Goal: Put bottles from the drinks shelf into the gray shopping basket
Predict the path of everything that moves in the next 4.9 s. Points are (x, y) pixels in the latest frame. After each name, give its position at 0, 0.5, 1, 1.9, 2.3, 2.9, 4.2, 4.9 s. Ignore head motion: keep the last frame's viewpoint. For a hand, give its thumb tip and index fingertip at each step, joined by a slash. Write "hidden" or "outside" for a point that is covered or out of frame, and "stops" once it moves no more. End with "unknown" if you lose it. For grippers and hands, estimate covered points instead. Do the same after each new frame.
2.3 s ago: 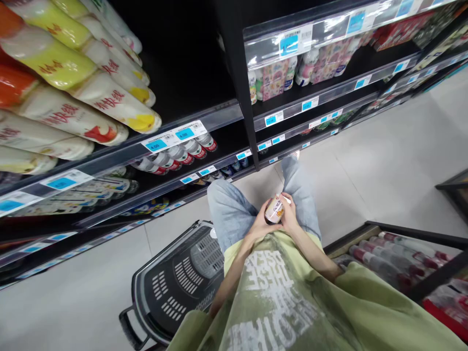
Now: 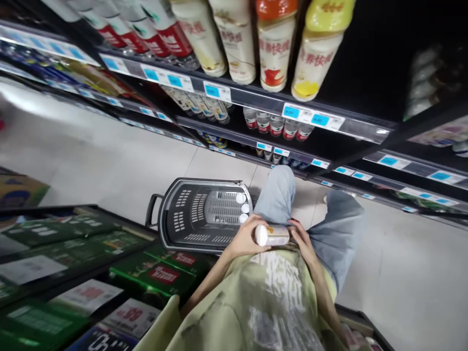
cream porridge can with white lid: (272, 235) (229, 216) (242, 211) hidden hidden hidden hidden hidden
cream porridge can with white lid: hidden hidden hidden hidden hidden outside hidden (311, 235)
left hand: (269, 249)/(268, 227) (232, 219)/(222, 215) (248, 214)/(240, 208) (247, 217)/(241, 214) (243, 202)/(245, 204) (292, 186)/(294, 188) (286, 181)/(288, 184) (299, 223)/(297, 223)
right hand: (291, 229)/(288, 222) (289, 228)/(287, 223) (289, 224)/(288, 222) (287, 219)/(288, 222) (286, 216)/(286, 219) (319, 211)/(315, 211) unknown

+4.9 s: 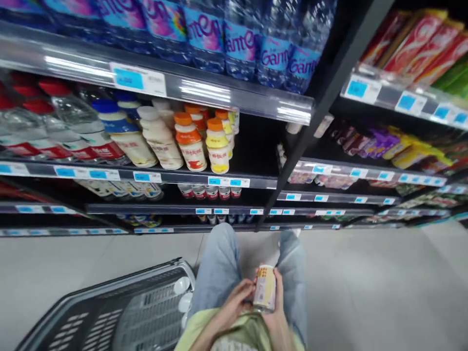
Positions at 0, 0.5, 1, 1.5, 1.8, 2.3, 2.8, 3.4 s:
cream porridge can with white lid: (265, 288) (265, 276) (263, 275) (264, 276) (265, 274) (265, 276) stops
left hand: (249, 279)/(251, 282) (263, 293)/(259, 280) (265, 292)/(259, 266) (255, 270)/(263, 282) (258, 272)/(259, 273) (261, 277)/(260, 276) (258, 270)/(259, 276) (261, 273)/(261, 282)
right hand: (275, 265)/(264, 266) (271, 262)/(264, 261) (270, 264)/(271, 258) stops

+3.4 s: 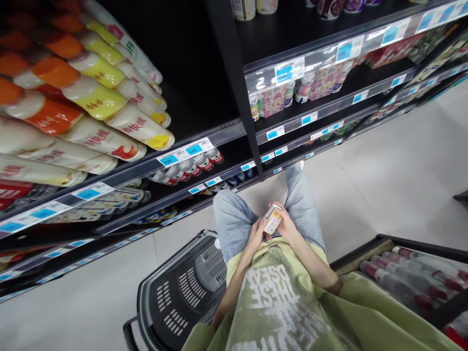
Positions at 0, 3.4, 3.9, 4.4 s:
cream porridge can with white lid: (273, 219) hidden (237, 265) hidden
right hand: (274, 209)/(274, 204) (253, 236)/(262, 232) (250, 235)/(260, 232) (249, 230)/(256, 230)

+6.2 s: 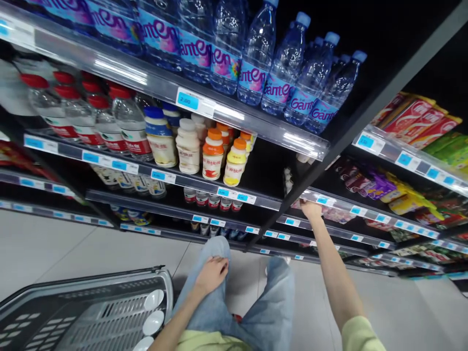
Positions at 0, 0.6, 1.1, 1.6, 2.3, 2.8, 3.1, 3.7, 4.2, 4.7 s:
multipack of small bottles with pink card: (301, 204) (301, 204) (301, 205) (309, 212) (293, 250) (242, 290) (250, 281) stops
left hand: (225, 266)/(227, 271) (224, 267)/(226, 272) (224, 267)/(226, 272) (224, 268)/(225, 273) (232, 293)/(232, 269) (239, 302)/(245, 290) (239, 290)/(244, 284) (231, 274)/(238, 270) (235, 280)/(239, 271) (238, 286)/(240, 279)

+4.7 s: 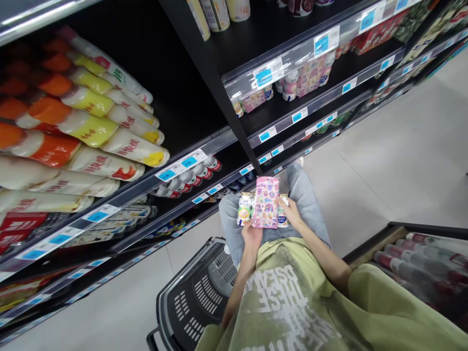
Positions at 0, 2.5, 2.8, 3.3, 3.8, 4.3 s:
multipack of small bottles with pink card: (264, 207) (312, 216) (310, 216) (273, 226) (272, 231) (225, 251)
left hand: (254, 218)/(254, 212) (314, 239)/(332, 226) (312, 248)/(323, 225) (274, 230)/(269, 219) (270, 237)/(267, 232) (217, 264)/(217, 260)

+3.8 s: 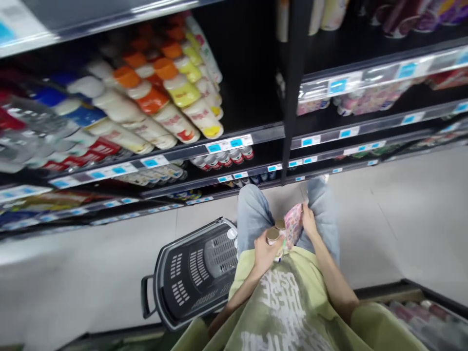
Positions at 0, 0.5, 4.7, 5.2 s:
multipack of small bottles with pink card: (284, 232) (235, 232) (191, 266) (191, 266)
left hand: (281, 236)/(279, 231) (229, 240)/(228, 237) unknown

